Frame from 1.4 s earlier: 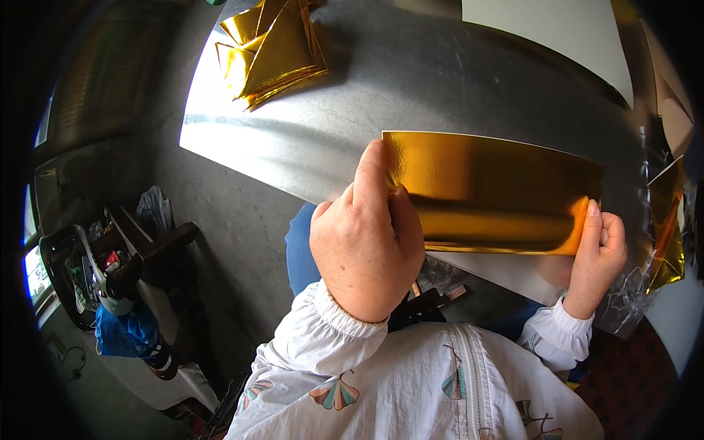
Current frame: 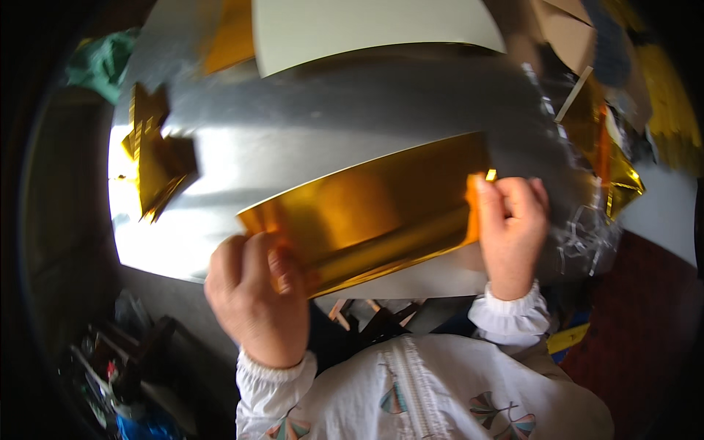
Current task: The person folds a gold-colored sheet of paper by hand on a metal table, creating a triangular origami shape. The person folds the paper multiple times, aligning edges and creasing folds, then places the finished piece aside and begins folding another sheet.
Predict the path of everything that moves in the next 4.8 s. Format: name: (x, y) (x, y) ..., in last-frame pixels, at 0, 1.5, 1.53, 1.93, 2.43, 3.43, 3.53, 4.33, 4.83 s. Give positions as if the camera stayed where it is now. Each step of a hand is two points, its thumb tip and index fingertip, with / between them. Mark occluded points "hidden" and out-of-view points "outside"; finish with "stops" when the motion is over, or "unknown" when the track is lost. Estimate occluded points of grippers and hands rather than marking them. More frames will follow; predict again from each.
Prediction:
left hand: (274, 260)/(268, 228) (311, 263)/(309, 228) (310, 261)/(313, 225) (415, 303)/(382, 224) (428, 305)/(390, 222) (411, 302)/(383, 228) (412, 306)/(386, 232) (405, 303)/(390, 235) (395, 298)/(396, 230)
right hand: (478, 179)/(492, 199) (478, 180)/(493, 199) (478, 181)/(493, 200) (475, 182)/(488, 202) (490, 174)/(498, 191) (480, 180)/(492, 200) (477, 181)/(489, 201) (478, 193)/(492, 206) (473, 203)/(471, 186)

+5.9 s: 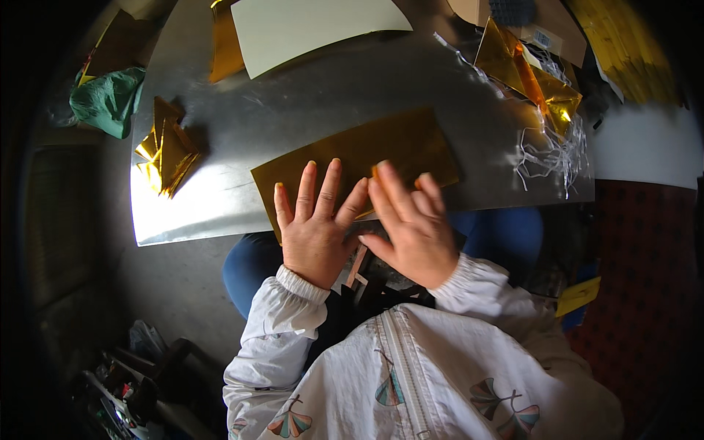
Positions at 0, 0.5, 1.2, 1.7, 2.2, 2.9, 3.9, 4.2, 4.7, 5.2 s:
gold foil paper sheet: (357, 168) (354, 175) (425, 133) (393, 173) (386, 172) (371, 166) (371, 146) (375, 133) (370, 113) (366, 113)
left hand: (358, 232)/(363, 180) (283, 245)/(291, 214) (341, 267)/(328, 242) (345, 217)/(349, 218) (337, 216)/(337, 216) (300, 223)/(289, 221) (349, 210)/(366, 181) (324, 164)/(321, 156) (322, 98)/(303, 97) (421, 195)/(396, 135)
right hand: (377, 235)/(385, 180) (376, 210)/(370, 181) (456, 154)/(431, 142) (425, 179)/(432, 184) (409, 166)/(417, 118) (397, 198)/(403, 143) (403, 185)/(405, 141) (411, 165)/(412, 143) (415, 133)/(424, 136) (417, 137)/(424, 137)

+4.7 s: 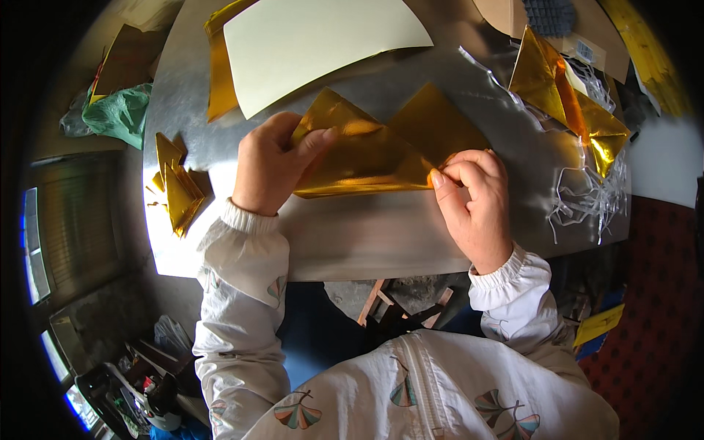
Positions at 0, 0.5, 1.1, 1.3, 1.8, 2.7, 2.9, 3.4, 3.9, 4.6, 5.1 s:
gold foil paper sheet: (385, 152) (381, 151) (382, 153) (382, 153) (384, 153) (386, 155) (386, 154) (386, 152) (385, 151) (386, 148) (402, 235)
left hand: (329, 135)/(310, 130) (439, 248)/(414, 178) (441, 257)/(414, 182) unknown
right hand: (436, 176)/(447, 179) (439, 180)/(446, 181) (439, 187)/(448, 185) (440, 186)/(448, 185) (442, 187)/(450, 186) (456, 179)/(468, 188) (464, 181)/(470, 179) (433, 233)/(433, 192) (421, 228)/(428, 186) (415, 205)/(417, 164) (438, 255)/(434, 242)

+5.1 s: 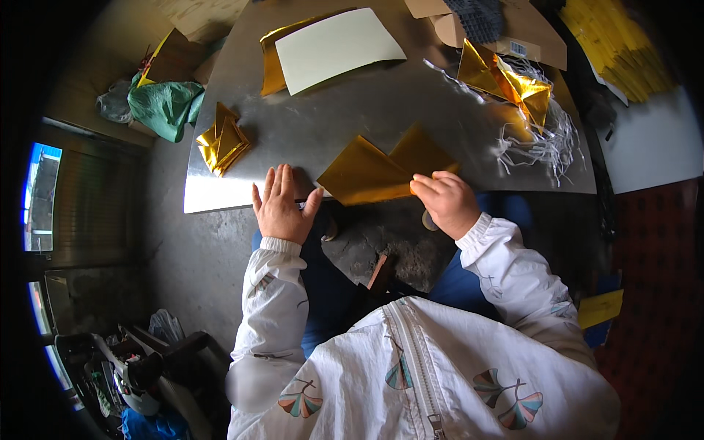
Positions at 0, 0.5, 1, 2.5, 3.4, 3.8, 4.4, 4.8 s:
gold foil paper sheet: (387, 173) (378, 169) (369, 163) (379, 158) stops
left hand: (315, 190)/(282, 165) (353, 205)/(372, 160) (378, 192)/(391, 172) (399, 156)/(387, 150) stops
right hand: (416, 190)/(411, 177) (393, 149)/(393, 152) (423, 201)/(423, 169) (441, 188)/(445, 187) (441, 189)/(445, 189) (439, 189)/(446, 191) (451, 192)/(454, 179) (380, 212)/(402, 163)

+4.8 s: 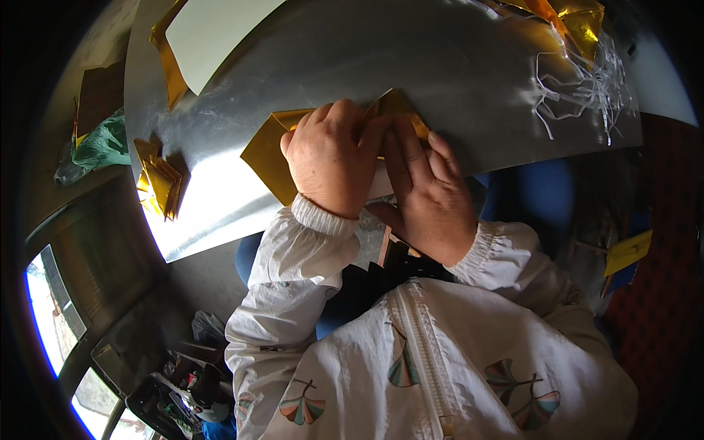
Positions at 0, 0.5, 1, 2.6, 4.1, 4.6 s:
gold foil paper sheet: (341, 139) (328, 143) (324, 137) (364, 130) (329, 141) (320, 143)
left hand: (378, 117)/(356, 122) (411, 193)/(390, 140) (383, 199)/(325, 137) (338, 191)/(357, 149) (321, 182)/(326, 168) (317, 193)/(324, 173)
right hand: (370, 208)/(385, 137) (389, 184)/(382, 143) (389, 187)/(380, 131) (420, 153)/(423, 124) (345, 99)/(359, 95) (327, 94)/(345, 86)

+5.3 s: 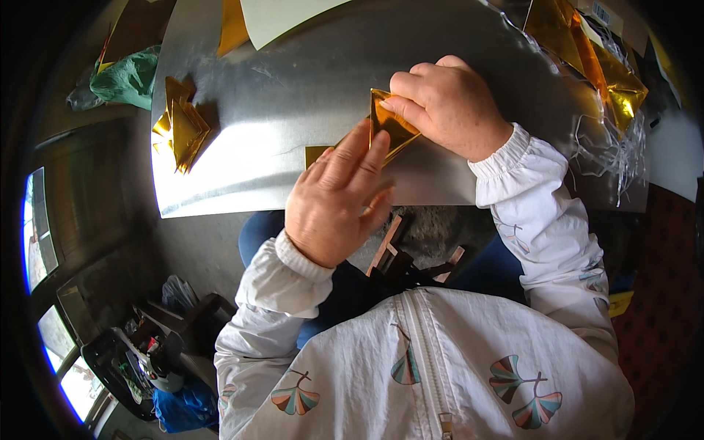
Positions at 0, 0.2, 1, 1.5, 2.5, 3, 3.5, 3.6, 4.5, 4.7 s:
gold foil paper sheet: (372, 141) (372, 138) (378, 130) (378, 123) (373, 122) (371, 121) stops
left hand: (376, 190)/(380, 140) (395, 195)/(388, 138) (422, 206)/(391, 139) (426, 212)/(399, 142) (428, 212)/(392, 143) (430, 207)/(388, 139) (431, 215)/(384, 137) (431, 214)/(384, 138) (433, 209)/(385, 139) (433, 208)/(385, 139)

